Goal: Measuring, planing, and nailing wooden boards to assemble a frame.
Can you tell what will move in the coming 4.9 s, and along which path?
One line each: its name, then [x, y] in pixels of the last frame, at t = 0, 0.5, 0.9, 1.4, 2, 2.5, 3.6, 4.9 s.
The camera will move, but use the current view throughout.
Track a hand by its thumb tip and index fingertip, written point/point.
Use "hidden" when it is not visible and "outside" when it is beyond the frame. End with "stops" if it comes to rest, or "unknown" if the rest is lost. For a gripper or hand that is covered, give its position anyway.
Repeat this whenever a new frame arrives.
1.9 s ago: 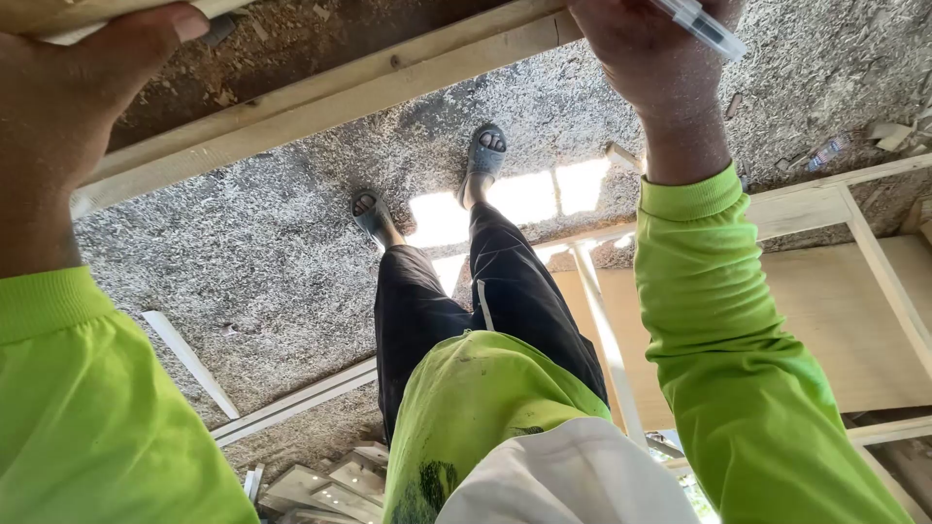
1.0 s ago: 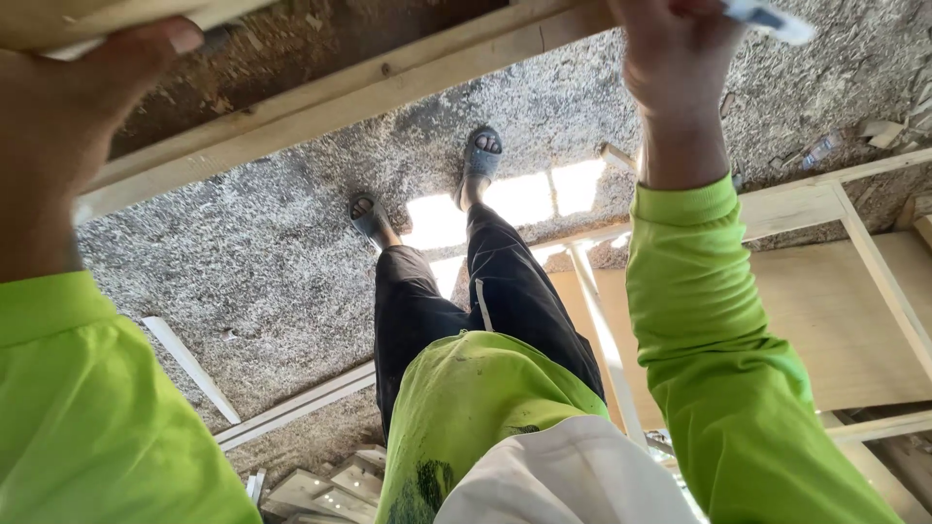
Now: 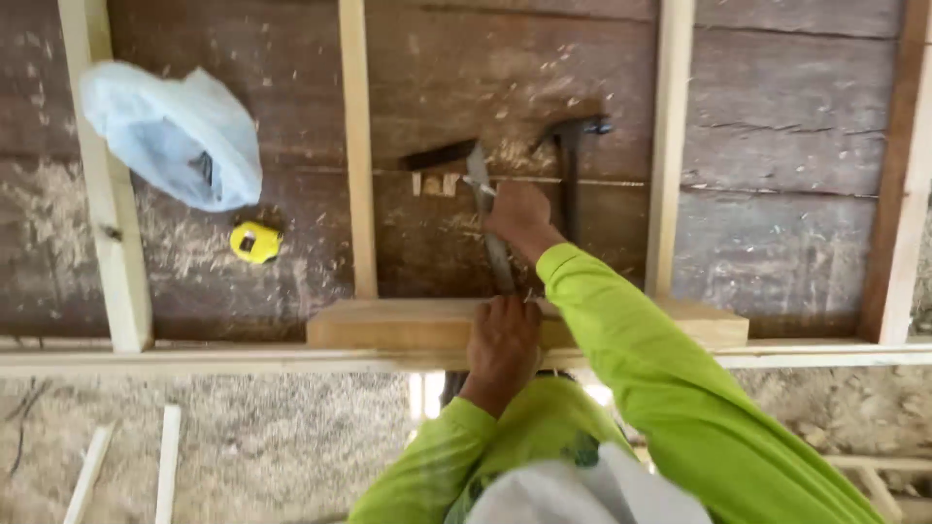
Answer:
wide wooden board: [527, 326] [528, 324] [504, 273] [513, 261] stops
clear ballpoint pen: [481, 188] [461, 158] [756, 62] [705, 277] [852, 404] [784, 325] [808, 417] [503, 196]
metal try square: [482, 189] [452, 153] [712, 24] [689, 246] [687, 272] [678, 271] [693, 274] [380, 286]
left hand: [534, 331]/[528, 307] [543, 328]/[529, 308] [561, 281]/[526, 237] [659, 233]/[645, 181] [682, 269]/[689, 211] [676, 269]/[683, 208] [696, 268]/[693, 200] [465, 237]/[429, 202]
right hand: [483, 212]/[506, 205] [457, 190]/[477, 172] [731, 68]/[733, 57] [694, 278]/[690, 285] [879, 393]/[810, 373] [767, 300]/[770, 289] [774, 374]/[764, 362] [465, 205]/[460, 197]

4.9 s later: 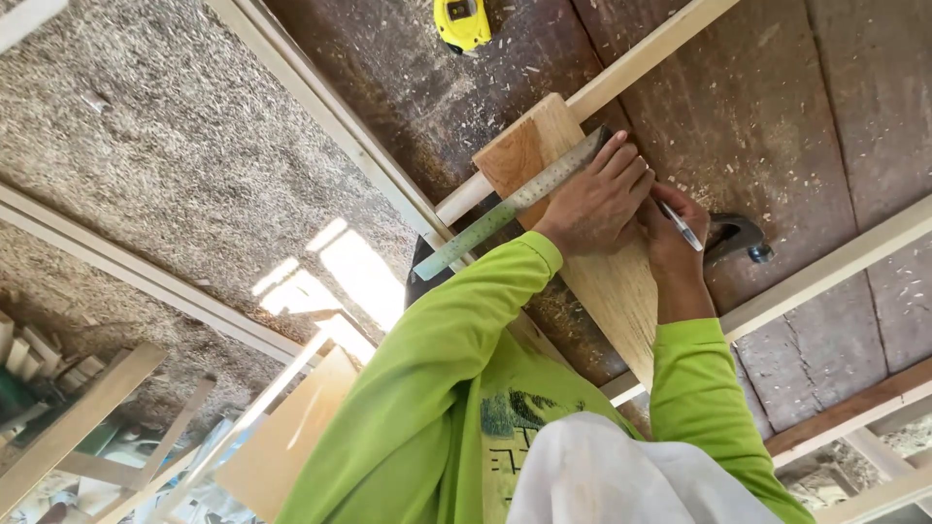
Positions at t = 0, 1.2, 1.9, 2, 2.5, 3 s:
wide wooden board: [597, 255] [597, 255] [597, 255] [597, 255] [597, 255] [576, 270]
clear ballpoint pen: [679, 224] [764, 170] [677, 96] [782, 90] [649, 416] hidden
metal try square: [536, 186] [535, 185] [538, 190] [542, 182] [762, 122] [769, 121]
left hand: [635, 226]/[646, 171] [637, 220]/[642, 180] [646, 223]/[645, 182] [652, 213]/[659, 173] [809, 262]/[823, 222] [662, 312]/[613, 268]
right hand: [642, 195]/[643, 183] [727, 144]/[706, 146] [644, 94]/[648, 114] [734, 82]/[730, 102] [646, 429]/[635, 422] [498, 417]/[498, 413]

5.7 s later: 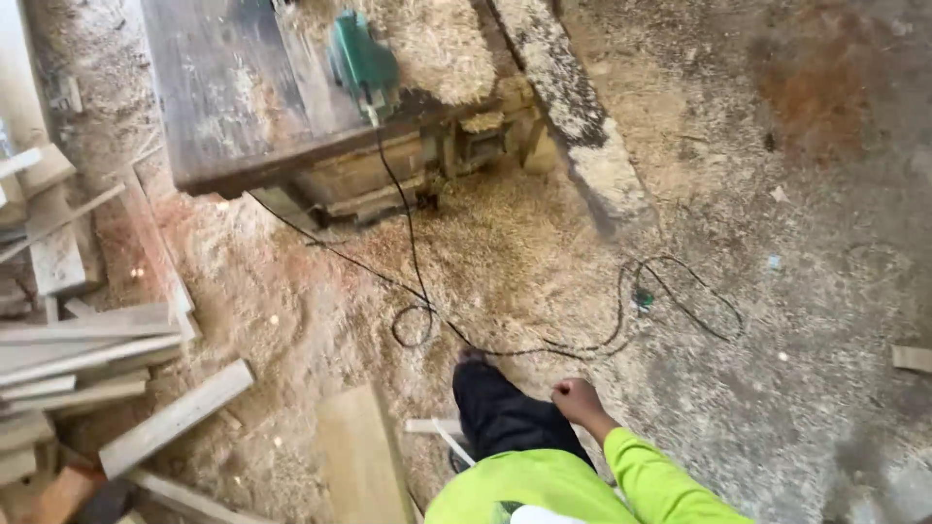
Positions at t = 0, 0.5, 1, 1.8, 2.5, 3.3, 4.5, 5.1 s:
wide wooden board: hidden hidden [220, 224] [214, 120] [209, 121] [201, 110] [207, 102] [209, 110]
green electric planer: [363, 61] [363, 61] [346, 48] outside outside stops
right hand: [551, 392]/[552, 392] [370, 125]/[390, 116] [342, 48]/[364, 55] [391, 7]/[410, 3] outside outside unknown

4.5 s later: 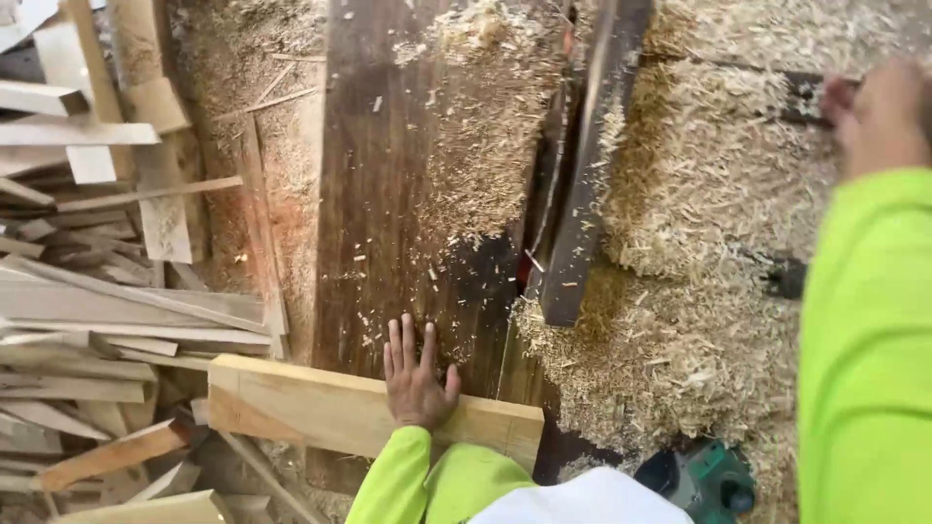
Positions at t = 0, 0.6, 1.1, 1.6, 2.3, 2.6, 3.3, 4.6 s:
wide wooden board: [374, 415] [370, 417] [361, 423] [358, 422] [365, 413] [372, 420] [371, 425] [422, 419]
long dark saw fence: [597, 153] [597, 153] [597, 153] [597, 153] [597, 153] [594, 193] [647, 297] [647, 297]
black clamp knob: [786, 277] [786, 277] [786, 277] [799, 277] [822, 285] stops
black clamp knob: hidden hidden [881, 112] [859, 109] [831, 105] hidden hidden hidden
left hand: [450, 369]/[427, 325] [452, 367]/[430, 324] [454, 370]/[433, 328] [455, 367]/[433, 327] [459, 367]/[436, 326] [457, 371]/[434, 329] [458, 367]/[437, 328] [413, 441]/[433, 431]

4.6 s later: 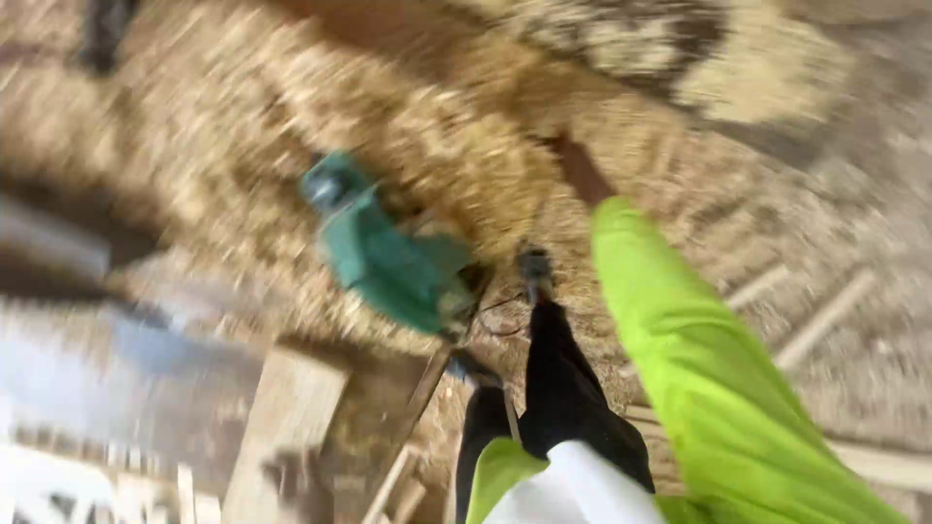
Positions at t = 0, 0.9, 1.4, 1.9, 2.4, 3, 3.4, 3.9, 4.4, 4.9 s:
wide wooden board: [284, 444] [305, 437] [254, 487] [191, 419] [164, 394] [158, 394] [154, 392] [153, 392] [148, 392] [142, 392]
left hand: [313, 455]/[311, 434] outside/[323, 516] outside outside/[174, 499] [135, 501]/[149, 471] [126, 504]/[142, 477] [123, 505]/[142, 474] [119, 502]/[140, 473] [111, 501]/[133, 472] [104, 503]/[129, 472]
right hand: [558, 145]/[548, 127] [530, 324]/[524, 338] [279, 457]/[307, 458] [207, 394]/[241, 392] [172, 380]/[212, 394] [166, 373]/[207, 374] [159, 374]/[200, 365] [151, 377]/[194, 354] [151, 371]/[194, 374] [147, 371]/[189, 357]

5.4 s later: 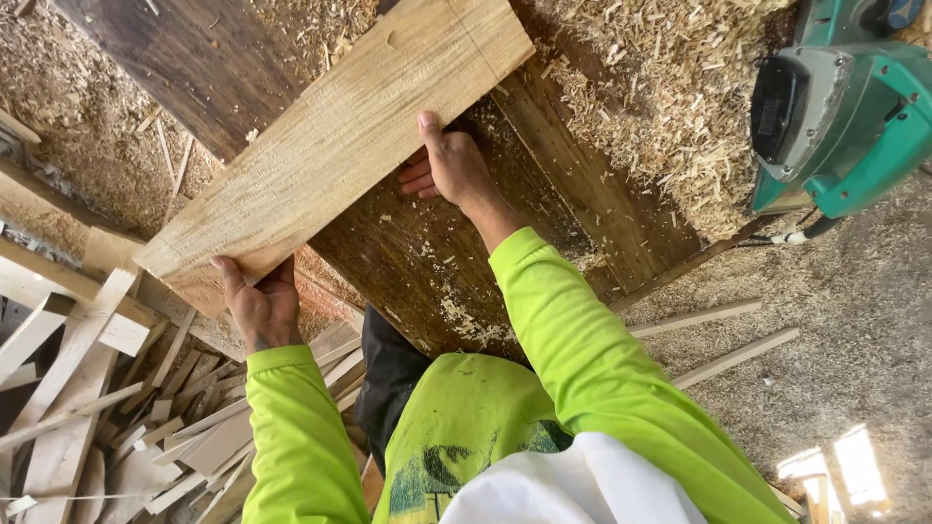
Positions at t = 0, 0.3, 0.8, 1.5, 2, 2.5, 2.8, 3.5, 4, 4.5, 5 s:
wide wooden board: [338, 143] [349, 150] [343, 142] [336, 133] [333, 132] [329, 127] [325, 124] [320, 118] [312, 110] [304, 104] [295, 93]
left hand: [209, 261]/[227, 234] [219, 269]/[237, 243] [211, 263]/[230, 237] [201, 256]/[221, 231] [199, 253]/[219, 228] [194, 251]/[214, 225] [191, 249]/[211, 222] [185, 242]/[205, 216] [176, 236]/[197, 211] [168, 230]/[191, 206] [160, 221]/[182, 195]
right hand: [428, 111]/[410, 147] [439, 126]/[419, 157] [431, 116]/[413, 153] [423, 105]/[404, 149] [422, 103]/[405, 147] [417, 98]/[399, 136] [417, 95]/[398, 133] [410, 85]/[394, 132] [404, 76]/[406, 137] [394, 65]/[388, 100] [388, 56]/[388, 123]

